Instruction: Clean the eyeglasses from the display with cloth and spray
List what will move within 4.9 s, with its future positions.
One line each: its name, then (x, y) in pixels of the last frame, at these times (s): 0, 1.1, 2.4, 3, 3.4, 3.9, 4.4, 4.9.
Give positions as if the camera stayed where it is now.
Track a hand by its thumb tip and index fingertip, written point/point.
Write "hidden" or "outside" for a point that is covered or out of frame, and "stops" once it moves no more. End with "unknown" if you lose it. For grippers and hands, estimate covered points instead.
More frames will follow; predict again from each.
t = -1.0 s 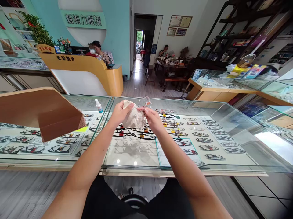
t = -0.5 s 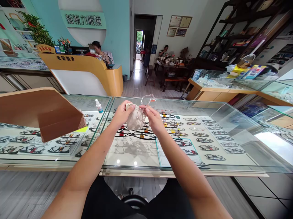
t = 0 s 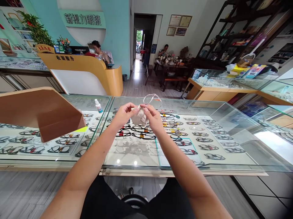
cream cleaning cloth: (139, 117) (139, 115) hidden (144, 121) stops
left hand: (141, 108)/(136, 111) (145, 116)/(145, 115) unknown
right hand: (144, 109)/(139, 106) (144, 109)/(138, 107) (143, 110)/(135, 111) (147, 107)/(140, 111) stops

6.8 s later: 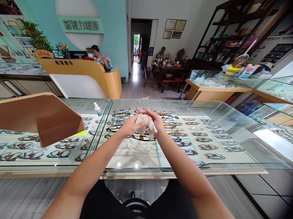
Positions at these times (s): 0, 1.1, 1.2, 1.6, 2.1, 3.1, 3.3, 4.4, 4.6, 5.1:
clear pink-framed eyeglasses: (144, 106) (146, 103) (140, 105) (139, 111) stops
cream cleaning cloth: (145, 123) (139, 117) (134, 113) stops
left hand: (149, 122)/(148, 119) (135, 106)/(137, 112) (132, 104)/(134, 110) (135, 107)/(136, 111) (141, 115)/(138, 111) (142, 117)/(139, 110) (143, 116)/(138, 112) (142, 119)/(139, 113) (142, 116)/(137, 114) (134, 106)/(137, 110)
right hand: (147, 109)/(139, 112) (149, 107)/(142, 110) (145, 110)/(139, 114) (139, 115)/(136, 122) (140, 114)/(136, 123) (141, 114)/(138, 123) (139, 116)/(135, 125) (139, 118)/(137, 126) (138, 118)/(137, 127) (141, 114)/(137, 123)

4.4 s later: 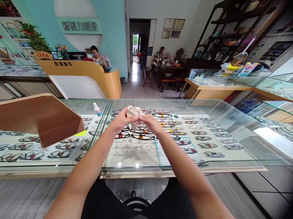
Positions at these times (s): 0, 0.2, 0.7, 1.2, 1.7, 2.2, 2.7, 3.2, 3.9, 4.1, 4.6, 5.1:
clear pink-framed eyeglasses: (138, 112) (138, 112) (138, 111) (142, 104) (145, 103) (150, 103) (156, 97) (140, 102) (141, 101) (140, 100) (138, 103) (138, 103)
cream cleaning cloth: (133, 115) (133, 115) (134, 113) (139, 117) (134, 105) (140, 106) (147, 115) (145, 123) (143, 126) (142, 126) (137, 123) (135, 123)
left hand: (140, 118)/(137, 113) (140, 116)/(136, 113) (133, 106)/(135, 110) (136, 109)/(139, 114) (136, 111)/(141, 103) (143, 119)/(147, 107) (150, 128)/(156, 118) (148, 125)/(153, 119) (144, 122)/(150, 118) (142, 121)/(149, 118) (132, 111)/(141, 115) (129, 109)/(137, 113)
right hand: (138, 117)/(136, 125) (137, 118)/(136, 127) (139, 114)/(136, 123) (147, 107)/(140, 113) (137, 115)/(136, 120) (149, 108)/(144, 116) (155, 104)/(148, 103) (147, 107)/(144, 108) (143, 112)/(139, 107) (142, 112)/(137, 107) (143, 113)/(135, 109) (138, 114)/(138, 113)

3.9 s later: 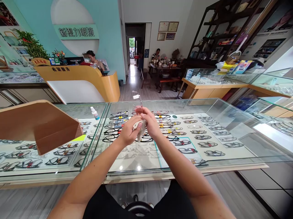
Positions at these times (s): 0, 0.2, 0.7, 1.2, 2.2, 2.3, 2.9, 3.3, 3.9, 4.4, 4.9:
clear pink-framed eyeglasses: (138, 103) (136, 103) (135, 105) (135, 106) (144, 108) (142, 110) (138, 116) (137, 111) (133, 108) stops
cream cleaning cloth: (140, 128) (139, 128) (134, 126) (132, 125) (122, 119) (116, 115) (127, 118) (120, 116) (117, 115) (117, 116) (119, 117)
left hand: (141, 124)/(148, 120) (139, 123)/(146, 120) (129, 114)/(138, 117) (126, 112)/(134, 115) (113, 106)/(118, 116) (119, 109)/(121, 116) (140, 123)/(134, 107) (134, 115)/(121, 104) (131, 112)/(118, 105) (131, 113)/(117, 106) (131, 113)/(118, 108)
right hand: (140, 114)/(136, 109) (139, 114)/(134, 109) (140, 115)/(132, 112) (135, 116)/(136, 115) (147, 109)/(148, 110) (145, 111)/(146, 112) (144, 118)/(144, 120) (147, 111)/(146, 105) (141, 113)/(144, 102) (141, 113)/(146, 100) (142, 113)/(146, 102)

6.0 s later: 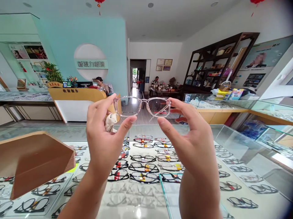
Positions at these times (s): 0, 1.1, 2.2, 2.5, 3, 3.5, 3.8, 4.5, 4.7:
clear pink-framed eyeglasses: (144, 106) (146, 109) (146, 110) (147, 111) (148, 111) (146, 110) (146, 109) (143, 104) (144, 104)
cream cleaning cloth: (110, 122) (112, 122) (113, 123) (114, 123) (116, 125) (115, 123) (116, 123) (114, 127) (117, 127)
left hand: (137, 116)/(119, 96) (139, 118)/(123, 101) (140, 119)/(124, 104) (142, 120)/(124, 105) (144, 122)/(125, 105) (144, 121)/(126, 104) (143, 120)/(125, 102) (138, 118)/(117, 93) (139, 117)/(116, 92)
right hand: (159, 118)/(166, 100) (160, 119)/(167, 101) (162, 120)/(165, 104) (161, 119)/(166, 105) (159, 119)/(163, 108) (158, 119)/(164, 108) (157, 118)/(162, 103) (151, 114)/(165, 91) (152, 114)/(167, 87)

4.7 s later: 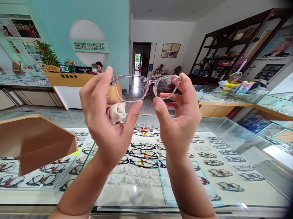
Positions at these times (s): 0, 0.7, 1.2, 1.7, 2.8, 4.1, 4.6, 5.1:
clear pink-framed eyeglasses: (150, 87) (144, 88) (143, 90) (142, 92) (143, 92) (151, 94) (151, 102) (149, 103)
cream cleaning cloth: (117, 113) (117, 106) (119, 108) (119, 113) (121, 110) (127, 107) (132, 110) (132, 110)
left hand: (144, 102)/(116, 69) (141, 96)/(113, 68) (140, 102)/(104, 73) (141, 102)/(105, 74) (140, 103)/(110, 77) (145, 102)/(125, 77) (151, 109)/(145, 83) (151, 111)/(145, 86)
right hand: (157, 100)/(179, 68) (152, 103)/(181, 73) (150, 103)/(179, 73) (147, 103)/(164, 77) (150, 101)/(180, 70) (179, 93)/(173, 82) (158, 100)/(156, 102) (154, 104)/(153, 107)

